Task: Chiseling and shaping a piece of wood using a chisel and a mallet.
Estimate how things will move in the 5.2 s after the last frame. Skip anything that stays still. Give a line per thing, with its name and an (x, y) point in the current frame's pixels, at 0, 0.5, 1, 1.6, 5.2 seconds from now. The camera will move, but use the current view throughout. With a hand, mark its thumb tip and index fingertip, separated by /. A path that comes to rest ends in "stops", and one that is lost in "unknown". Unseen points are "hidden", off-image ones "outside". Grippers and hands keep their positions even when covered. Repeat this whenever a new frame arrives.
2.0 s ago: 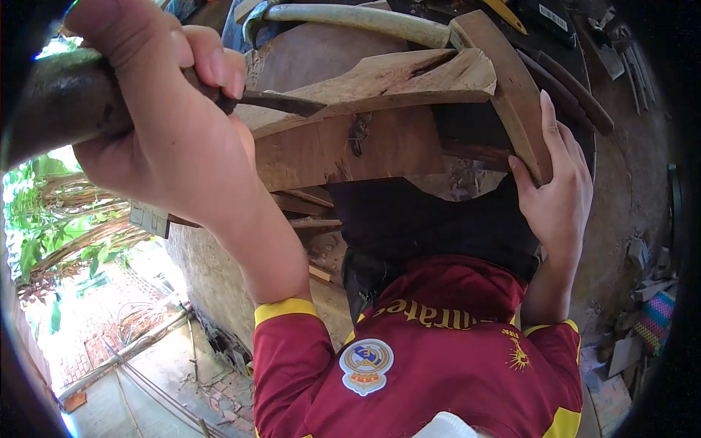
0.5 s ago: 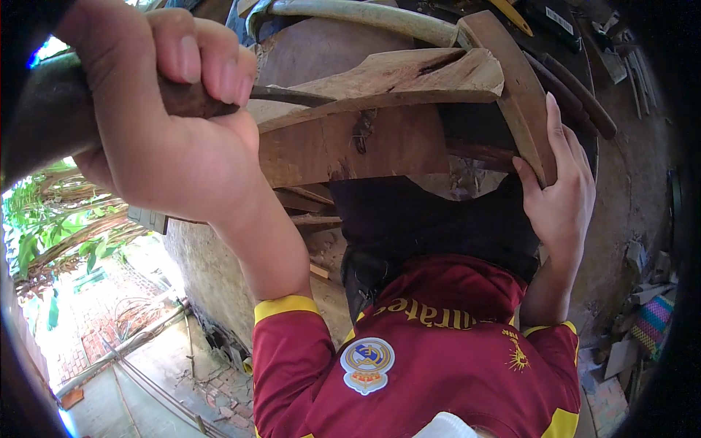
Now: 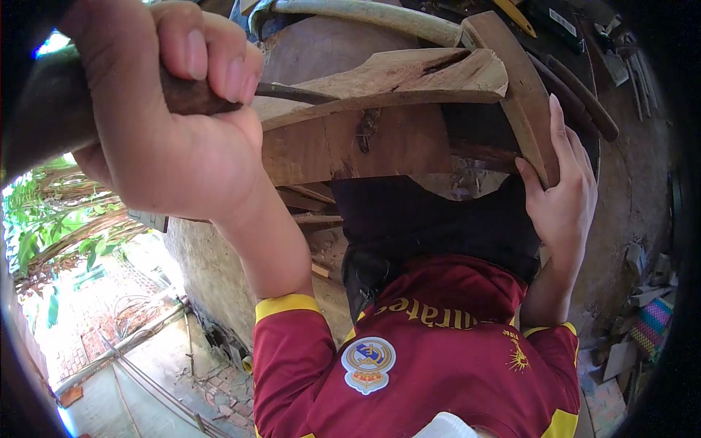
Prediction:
wooden-handled chisel: (184, 96) (184, 98) (192, 94) (197, 91) (169, 109)

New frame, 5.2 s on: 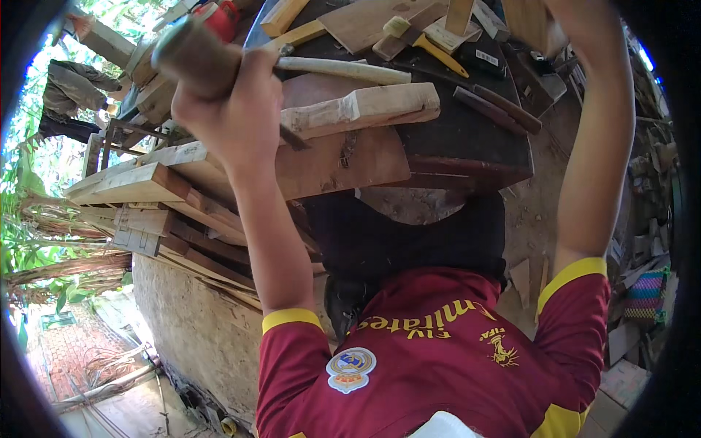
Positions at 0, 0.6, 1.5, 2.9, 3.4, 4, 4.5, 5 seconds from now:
wooden-handled chisel: (239, 96) (281, 216) (438, 151) (419, 83) (424, 80) (412, 76) (408, 71) (416, 78)
wooden block mallet: (528, 20) (494, 149) (487, 124) (624, 142) (591, 110) (584, 106) (564, 43) (568, 92)
left hand: (269, 43)/(257, 59) (309, 200)/(298, 216) (475, 194)/(479, 175) (490, 92)/(480, 71) (493, 83)/(478, 62) (483, 70)/(468, 47) (480, 63)/(463, 43) (485, 77)/(470, 54)
right hand: outside (504, 191)/(522, 150) (496, 181)/(515, 136) (624, 113)/(648, 125) (577, 92)/(609, 82) (568, 83)/(595, 75) (549, 66)/(580, 44) (541, 80)/(576, 64)

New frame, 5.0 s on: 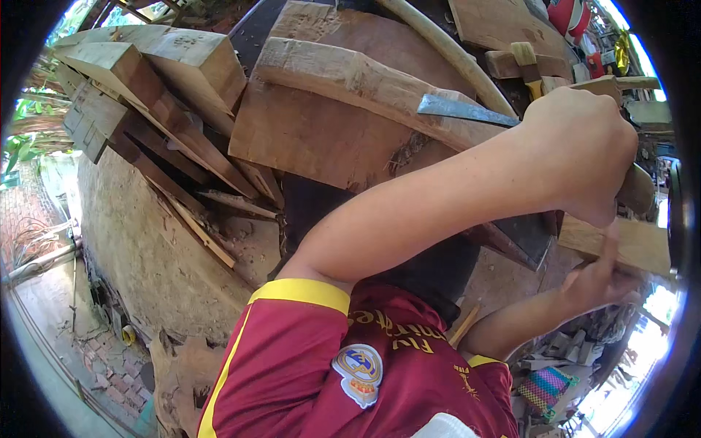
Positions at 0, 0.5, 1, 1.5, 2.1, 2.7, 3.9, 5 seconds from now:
wooden-handled chisel: (524, 129) (515, 133) (415, 161) (398, 164) (517, 148) (523, 122) (513, 118) (503, 120)
wooden block mallet: (617, 243) (606, 249) (590, 260) (583, 268) (590, 286) (598, 288) (639, 198) (604, 243)
left hand: (590, 199)/(592, 163) (577, 197)/(576, 174) (492, 159)/(493, 139) (477, 160)/(487, 129) (573, 202)/(582, 179) (605, 174)/(579, 128) (579, 162)/(569, 136) (564, 152)/(558, 128)
right hand: (609, 219)/(637, 228) (597, 228)/(624, 240) (573, 239)/(600, 247) (559, 255)/(586, 261) (571, 267)/(594, 275) (580, 264)/(605, 272) (605, 222)/(635, 227) (594, 219)/(622, 233)

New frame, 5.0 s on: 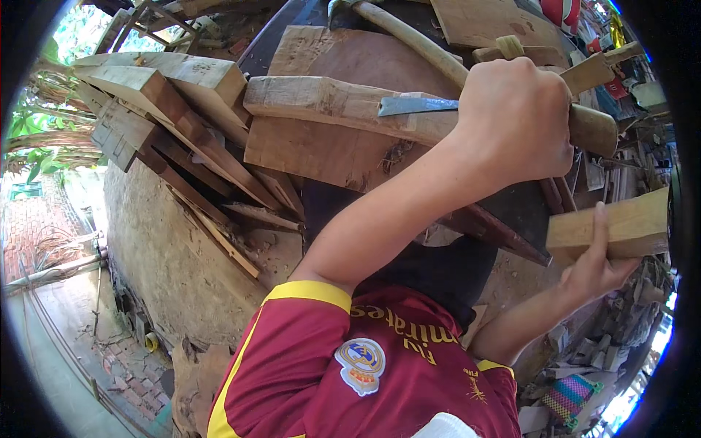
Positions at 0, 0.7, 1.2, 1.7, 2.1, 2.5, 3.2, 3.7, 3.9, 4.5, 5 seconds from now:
wooden-handled chisel: (487, 112) (482, 107) (494, 122) (513, 124) (503, 114) (504, 116) (507, 111) (510, 113) (508, 110) (506, 117) (502, 113)
wooden block mallet: (611, 228) (617, 166) (624, 205) (628, 265) (646, 171) (647, 174) (639, 254) (639, 224) (644, 162) (619, 229) (626, 230)
left hand: (550, 133)/(542, 111) (535, 124)/(523, 106) (550, 155)/(545, 130) (578, 160)/(568, 133) (576, 143)/(561, 118) (569, 143)/(558, 124) (575, 140)/(566, 114) (575, 140)/(564, 113) (574, 133)/(562, 108) (571, 139)/(560, 119) (567, 134)/(557, 114)
right hand: (597, 203)/(630, 215) (587, 205)/(622, 206) (592, 200)/(626, 215) (626, 234)/(652, 254) (623, 209)/(651, 216) (613, 203)/(647, 210) (646, 231)/(666, 237) (633, 193)/(657, 206) (611, 185)/(647, 196) (607, 208)/(637, 216) (614, 212)/(641, 226)

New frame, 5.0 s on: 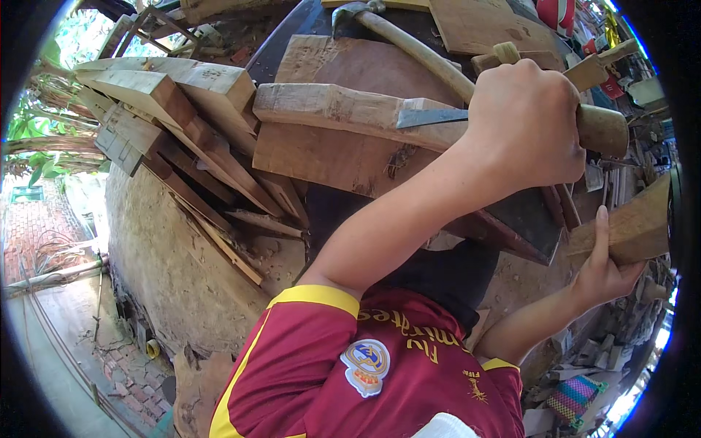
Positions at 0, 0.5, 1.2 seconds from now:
wooden block mallet: (624, 227) (613, 227) (619, 253)
right hand: (612, 210)/(639, 222) (604, 203)/(634, 209) (618, 225)/(640, 236)

